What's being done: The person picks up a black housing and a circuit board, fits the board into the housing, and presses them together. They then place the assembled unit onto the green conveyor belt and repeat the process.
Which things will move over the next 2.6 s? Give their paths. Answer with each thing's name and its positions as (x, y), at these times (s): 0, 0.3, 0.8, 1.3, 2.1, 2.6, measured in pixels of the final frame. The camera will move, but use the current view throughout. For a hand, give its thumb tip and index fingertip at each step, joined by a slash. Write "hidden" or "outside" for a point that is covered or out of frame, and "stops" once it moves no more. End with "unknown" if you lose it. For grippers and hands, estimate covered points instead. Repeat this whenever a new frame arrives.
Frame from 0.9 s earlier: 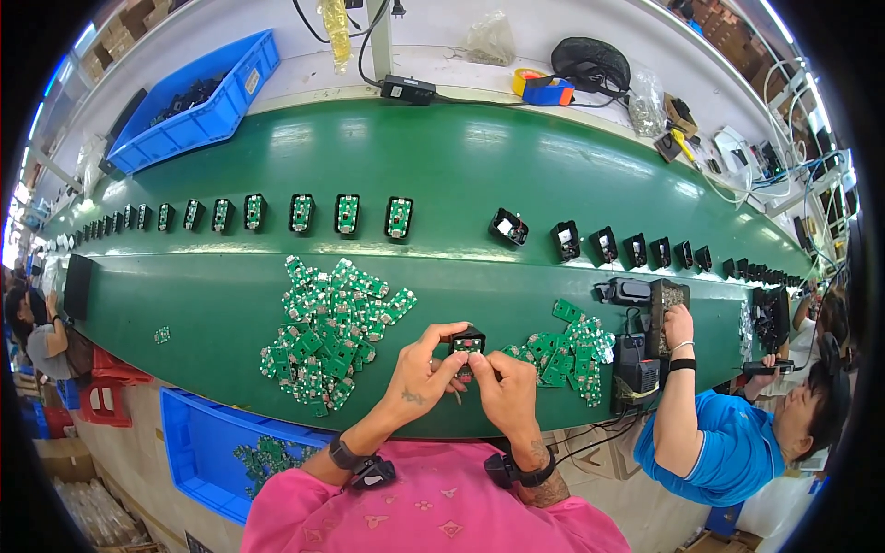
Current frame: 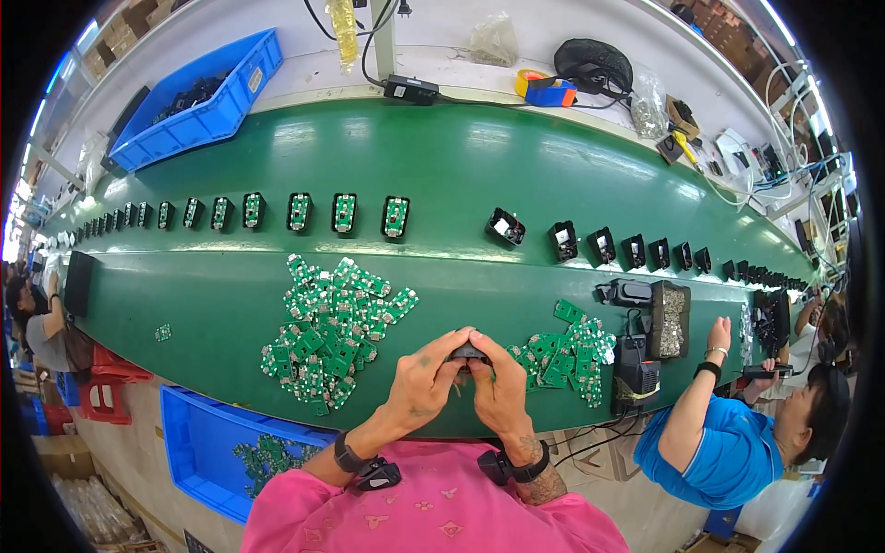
black housing with circuit board: (467, 353) (462, 323) (429, 208) stops
black plastic housing: (506, 227) (506, 227) (506, 227) (516, 229) (508, 368) (491, 384)
green circuit board: (567, 311) (567, 311) (561, 306) (572, 306) (529, 339) (514, 333)
left hand: (457, 359)/(463, 330) (452, 321)/(459, 294) (433, 200)/(427, 183) (512, 242)/(476, 200) (486, 379)/(491, 345) (492, 392)/(495, 358)
right hand: (472, 360)/(474, 331) (485, 358)/(493, 329) (568, 320)/(577, 301) (565, 311)/(570, 312) (527, 349)/(525, 329) (498, 340)/(498, 320)

